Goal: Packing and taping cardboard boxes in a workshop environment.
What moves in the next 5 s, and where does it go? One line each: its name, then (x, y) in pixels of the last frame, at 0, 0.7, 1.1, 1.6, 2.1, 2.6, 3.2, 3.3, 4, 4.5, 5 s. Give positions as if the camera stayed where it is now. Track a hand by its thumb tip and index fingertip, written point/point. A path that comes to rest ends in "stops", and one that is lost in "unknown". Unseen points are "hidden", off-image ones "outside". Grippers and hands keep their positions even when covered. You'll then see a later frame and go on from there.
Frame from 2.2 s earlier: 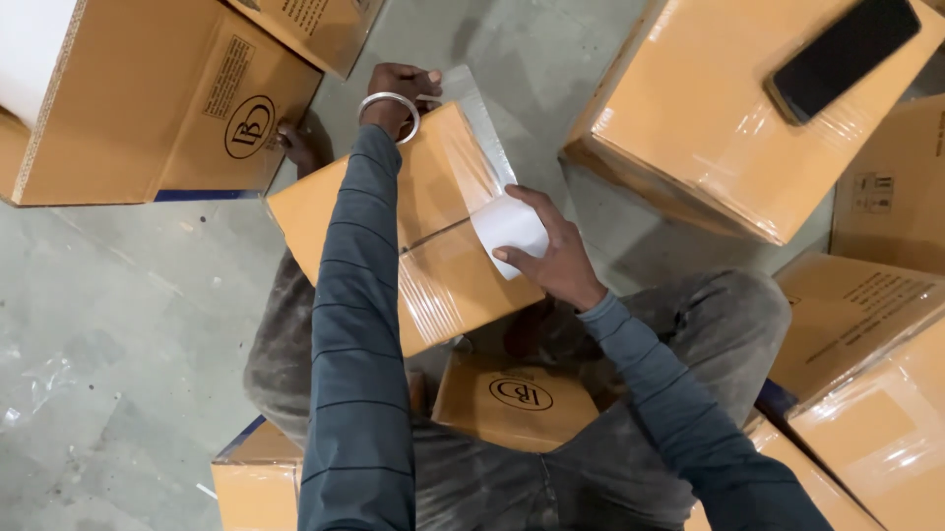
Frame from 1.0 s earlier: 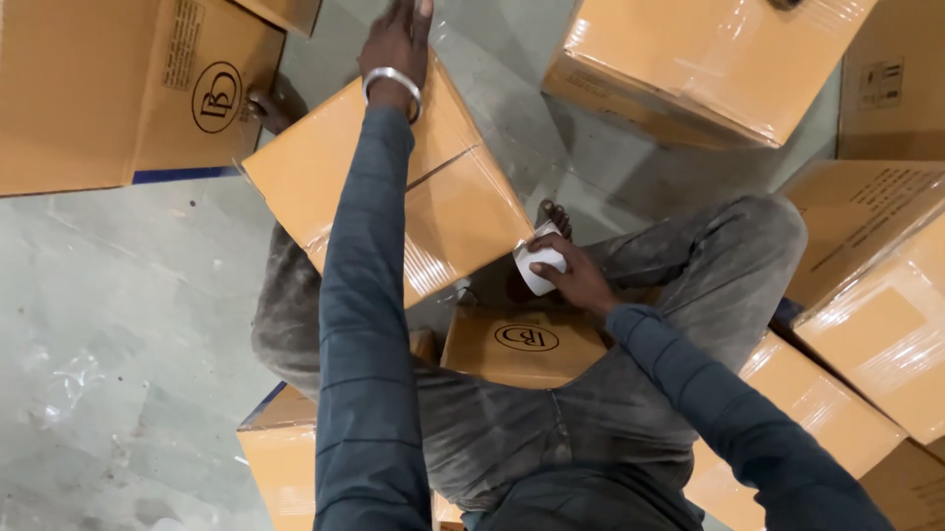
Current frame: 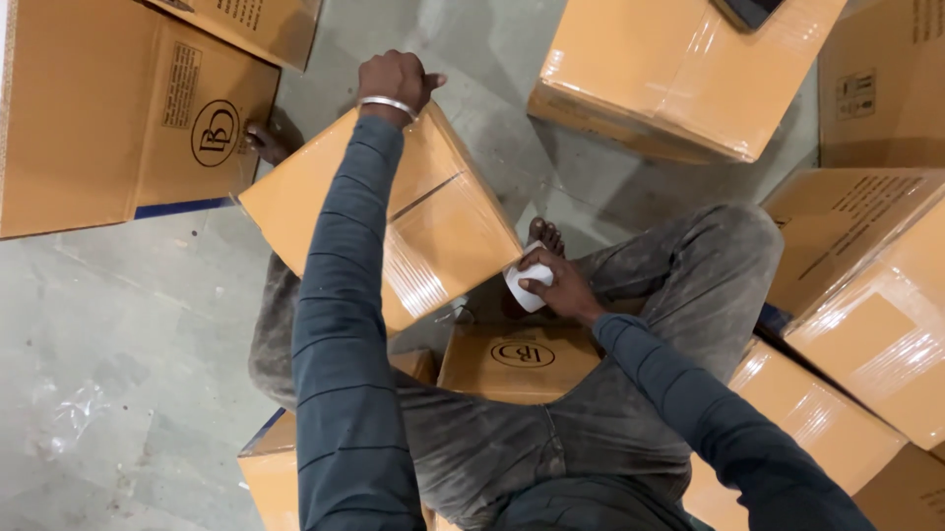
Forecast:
brown cardboard box with clear tape: (390, 215) (390, 215) (390, 215) (390, 215) (390, 215) (390, 215) (390, 215) (390, 215) (390, 215) (383, 191) (382, 176)
roll of clear packing tape: (530, 280) (528, 276) (525, 257) (528, 254) (541, 239) (587, 215) (658, 178) (675, 172) (641, 180) (617, 177) (519, 211)
left hand: (442, 80)/(415, 76) (520, 230)/(502, 220) (513, 203)/(503, 203) (521, 211)/(510, 211) (533, 228)/(527, 202) (533, 200)/(529, 201) (532, 218)/(528, 196) (520, 216)/(520, 184) (546, 273)/(554, 247) (398, 222)/(312, 232) (407, 223)/(325, 227)
right hand: (521, 282)/(523, 269) (520, 270)/(521, 263) (516, 244)/(519, 237) (519, 244)/(521, 238) (524, 244)/(531, 190) (524, 214)/(528, 196) (655, 169)/(657, 167) (677, 161)/(678, 162) (648, 165)/(648, 162) (620, 167)/(619, 164) (528, 213)/(524, 203)

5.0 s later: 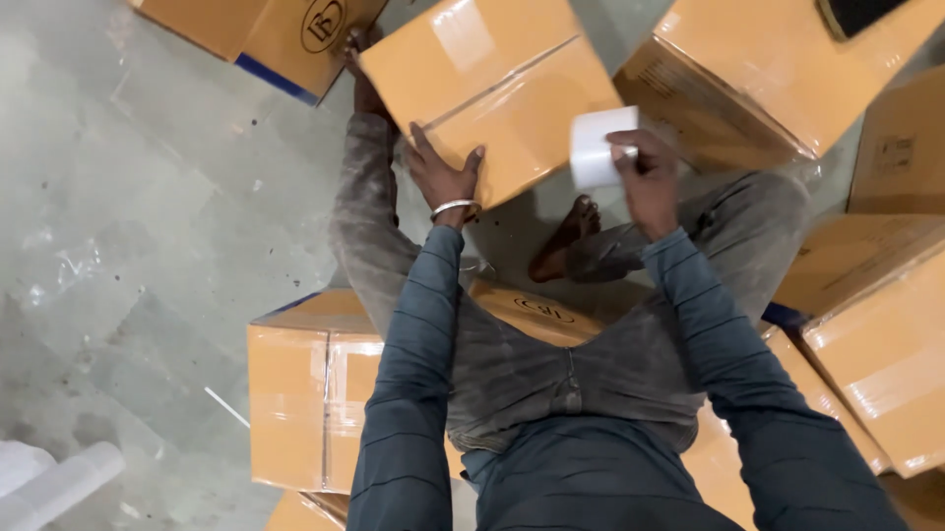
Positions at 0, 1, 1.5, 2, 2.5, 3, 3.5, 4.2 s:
brown cardboard box with clear tape: (492, 81) (463, 95) stops
roll of clear packing tape: (604, 148) (426, 169) (422, 162) (417, 155) (476, 239) (490, 247) (496, 249) hidden
left hand: (481, 147)/(406, 126) (358, 49)/(354, 60) (346, 60)/(364, 69) (368, 74)/(370, 87) (378, 71)/(382, 82) (375, 75)/(371, 67) (368, 68)/(383, 66) (479, 152)/(422, 153)
right hand: (613, 150)/(610, 142) (416, 187)/(417, 139) (410, 174)/(413, 136) (406, 163)/(408, 125) (464, 251)/(467, 231) (477, 250)/(484, 244) (484, 256)/(490, 250) (485, 193)/(476, 174)

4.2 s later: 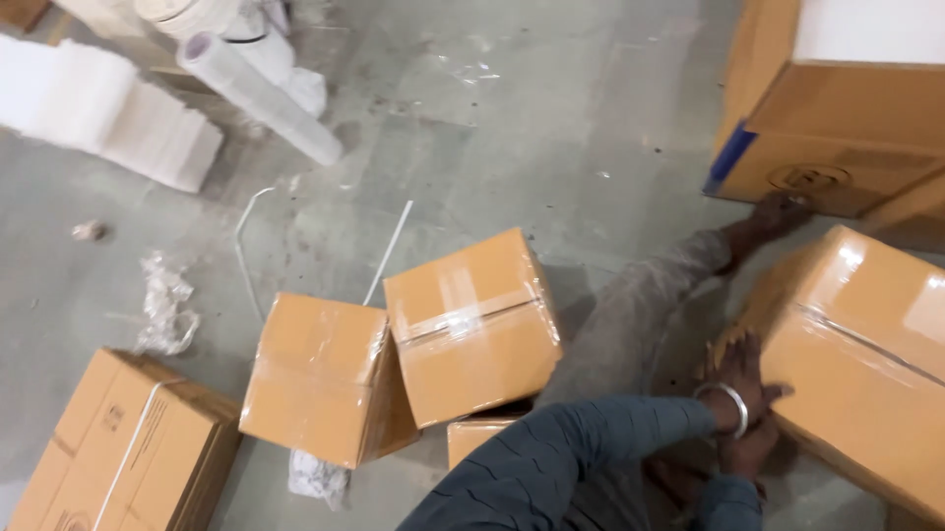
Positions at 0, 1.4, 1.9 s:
left hand: (792, 386)/(752, 326) (745, 416)/(737, 411) (759, 407)/(753, 402)
right hand: (740, 402)/(750, 384) (703, 404)/(720, 403) (718, 410)/(727, 411)

